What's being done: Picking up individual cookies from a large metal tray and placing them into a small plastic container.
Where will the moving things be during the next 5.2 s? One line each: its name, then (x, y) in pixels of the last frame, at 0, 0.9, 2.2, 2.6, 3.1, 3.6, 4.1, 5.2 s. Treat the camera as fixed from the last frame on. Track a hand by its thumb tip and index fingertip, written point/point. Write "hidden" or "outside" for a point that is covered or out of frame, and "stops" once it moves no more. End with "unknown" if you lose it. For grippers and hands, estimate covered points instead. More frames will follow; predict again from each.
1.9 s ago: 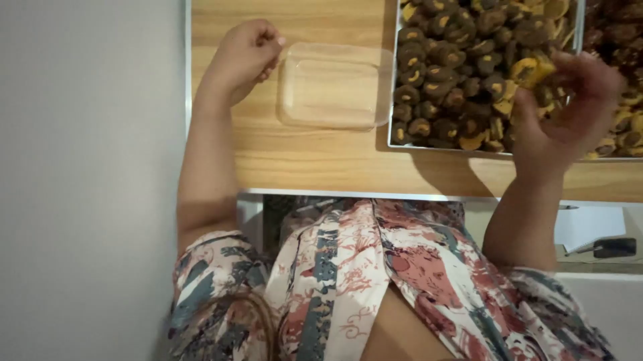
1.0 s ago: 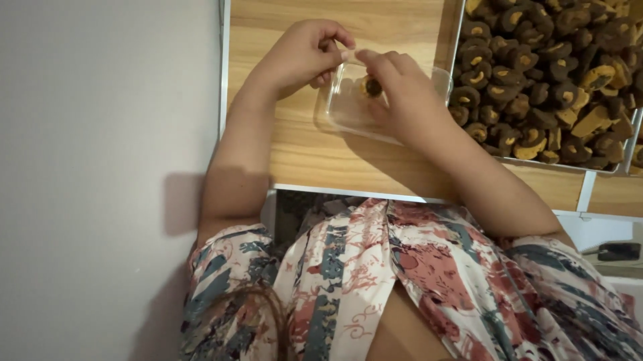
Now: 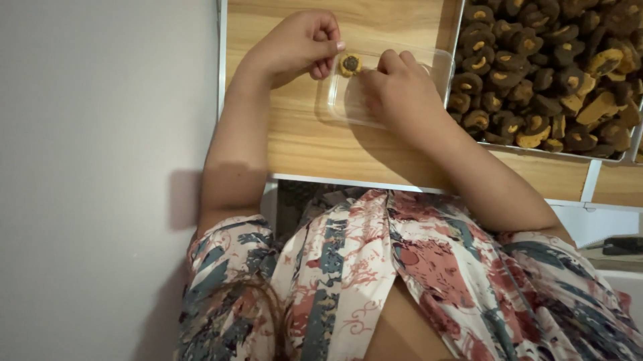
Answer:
left hand: (345, 44)/(336, 49) (335, 46)/(325, 48) (338, 35)/(336, 39) (339, 37)/(337, 39) (341, 37)/(338, 40) (337, 36)/(335, 38) stops
right hand: (374, 88)/(367, 76) (615, 43)/(615, 52) (599, 63)/(611, 45) (596, 63)/(614, 43) (594, 65)/(612, 49) (593, 67)/(609, 57) stops

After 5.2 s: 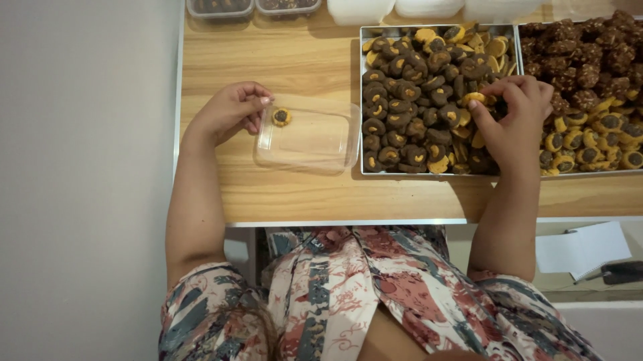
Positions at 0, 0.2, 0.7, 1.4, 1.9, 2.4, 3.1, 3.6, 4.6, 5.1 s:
yellow cookie with chocolate center: (475, 99) (474, 99) (474, 99) (477, 100) (493, 91) (504, 90) (515, 89) (528, 85) (513, 82) (507, 84)
right hand: (473, 101)/(483, 95) (472, 100)/(482, 95) (474, 100)/(484, 97) (474, 100)/(485, 99) (493, 88)/(503, 94) (516, 94)/(526, 85) (528, 92)/(534, 82) (518, 99)/(542, 76) (518, 97)/(539, 73) (518, 90)/(525, 80)

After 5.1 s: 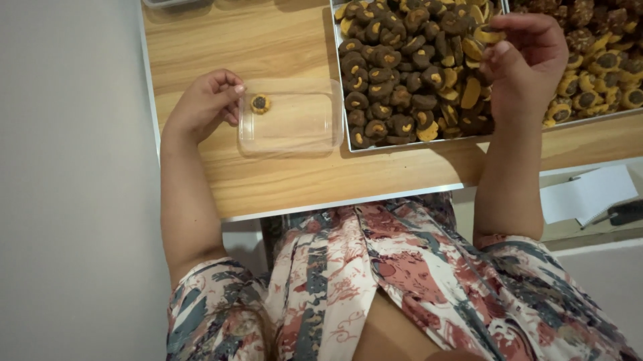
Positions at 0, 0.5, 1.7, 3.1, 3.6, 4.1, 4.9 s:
yellow cookie with chocolate center: (489, 35) (466, 61) hidden hidden hidden (400, 37) (293, 102)
left hand: (245, 87)/(241, 91) (245, 88)/(242, 91) (246, 87)/(242, 91) (248, 85)/(245, 90) (247, 85)/(245, 88) (250, 85)/(246, 89) (263, 79)/(258, 87)
right hand: (502, 41)/(508, 29) (471, 67)/(461, 55) (476, 14)/outside unknown

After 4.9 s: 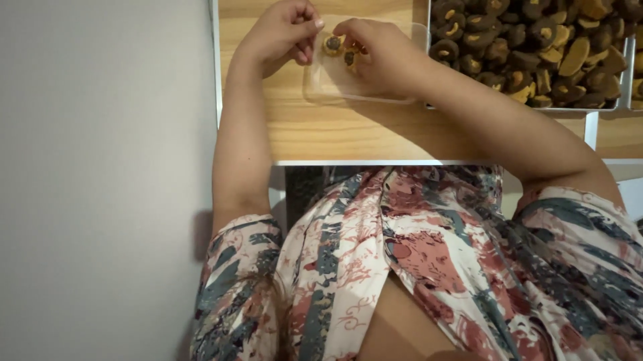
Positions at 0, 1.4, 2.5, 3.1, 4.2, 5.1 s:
yellow cookie with chocolate center: (352, 54) (347, 42) (380, 38) stops
yellow cookie with chocolate center: hidden hidden (549, 46) (549, 43) hidden outside
right hand: (359, 63)/(339, 35) (359, 50)/(346, 24) (554, 46)/(560, 12) (543, 57)/(543, 24) outside outside

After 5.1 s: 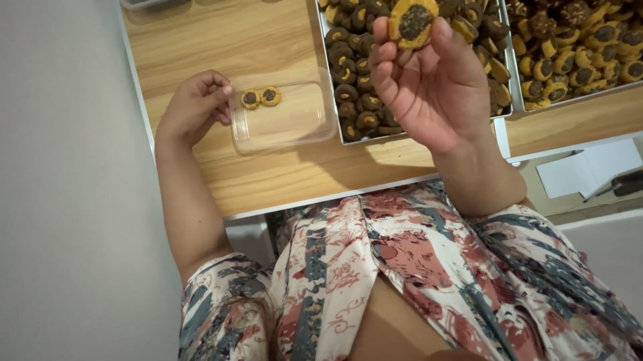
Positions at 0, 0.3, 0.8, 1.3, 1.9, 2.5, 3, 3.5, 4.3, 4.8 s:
yellow cookie with chocolate center: (413, 22) (412, 14) (392, 18) (345, 36) (310, 60) (297, 84) stops
left hand: (232, 88)/(228, 92) (233, 87)/(228, 91) (236, 87)/(232, 91) (239, 86)/(236, 91) (242, 85)/(237, 89) (246, 81)/(242, 85) (248, 84)/(244, 88) (248, 84)/(245, 91) (244, 86)/(240, 91) (242, 86)/(238, 88)
right hand: (438, 26)/(392, 19) (438, 16)/(391, 5) (415, 21)/(378, 2) (362, 38)/(346, 21) (319, 57)/(320, 53) (303, 87)/(291, 73) (308, 85)/(304, 81) (307, 92)/(302, 84) (310, 91)/(305, 80) (331, 73)/(326, 67)

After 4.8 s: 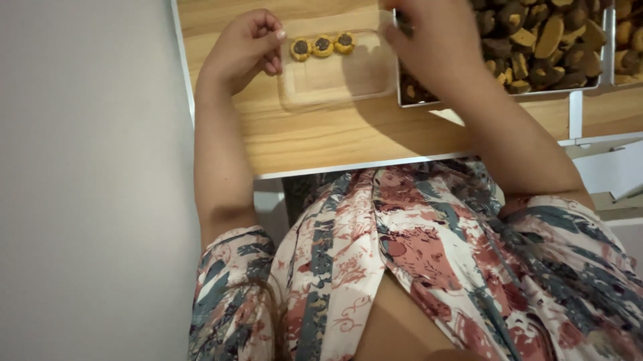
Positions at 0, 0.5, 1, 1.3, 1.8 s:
right hand: (390, 23)/(386, 15) outside (573, 20)/(586, 9) (565, 24)/(577, 11) (550, 31)/(567, 10)

